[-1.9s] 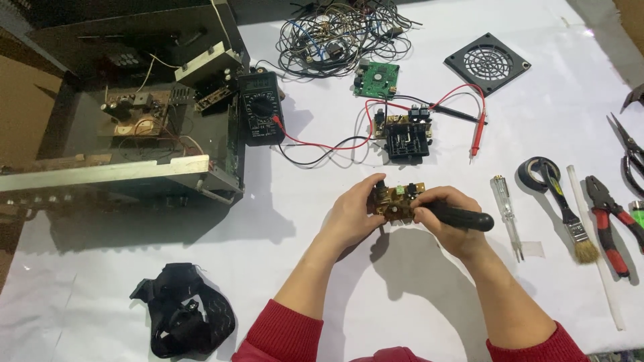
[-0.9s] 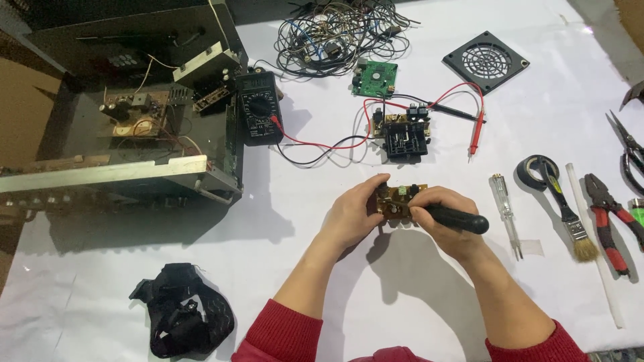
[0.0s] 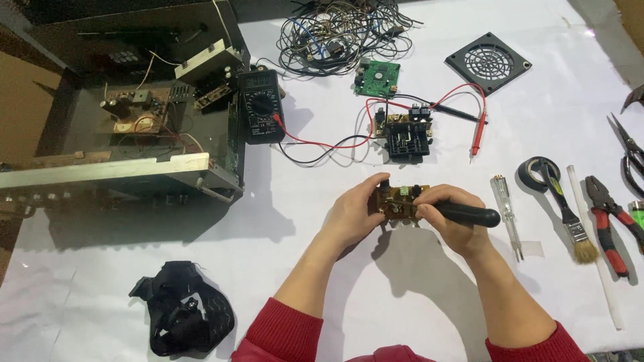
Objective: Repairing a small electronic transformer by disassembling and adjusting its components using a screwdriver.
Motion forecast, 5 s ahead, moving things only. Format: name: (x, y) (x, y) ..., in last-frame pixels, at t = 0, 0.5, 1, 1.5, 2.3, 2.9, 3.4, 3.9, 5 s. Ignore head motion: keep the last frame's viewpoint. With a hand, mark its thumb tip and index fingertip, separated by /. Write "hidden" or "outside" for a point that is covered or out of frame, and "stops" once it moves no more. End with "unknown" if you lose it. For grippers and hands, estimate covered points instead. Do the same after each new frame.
black-handled screwdriver: (457, 212) (451, 212) (455, 214) (443, 222) (464, 214) (458, 214) (449, 221) (472, 214) (459, 218)
right hand: (418, 205)/(421, 205) (414, 205)/(417, 206) (415, 207)/(418, 206) (407, 211)/(408, 213) (425, 202)/(427, 207) (418, 203)/(421, 204) (410, 208)/(412, 214) (430, 200)/(432, 206) (421, 208)/(422, 211)

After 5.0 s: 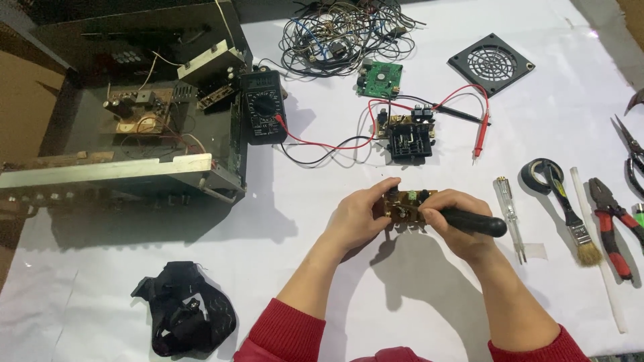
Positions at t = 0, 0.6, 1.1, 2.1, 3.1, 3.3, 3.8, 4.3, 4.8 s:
black-handled screwdriver: (462, 219) (459, 217) (477, 217) (459, 223) (456, 219) (453, 219) (454, 216) (449, 216) (457, 213)
left hand: (386, 221)/(397, 178) (385, 222)/(395, 178) (383, 222)/(395, 178) (391, 224)/(388, 179) (389, 219)/(383, 177) (388, 218)/(383, 176) (397, 223)/(385, 175) (398, 230)/(385, 178) (392, 234)/(393, 177)
right hand: (423, 209)/(424, 212) (421, 207)/(423, 212) (436, 200)/(439, 206) (421, 209)/(426, 210) (421, 208)/(432, 208) (417, 206)/(429, 204) (419, 206)/(428, 203) (416, 208)/(425, 204) (424, 205)/(428, 203)

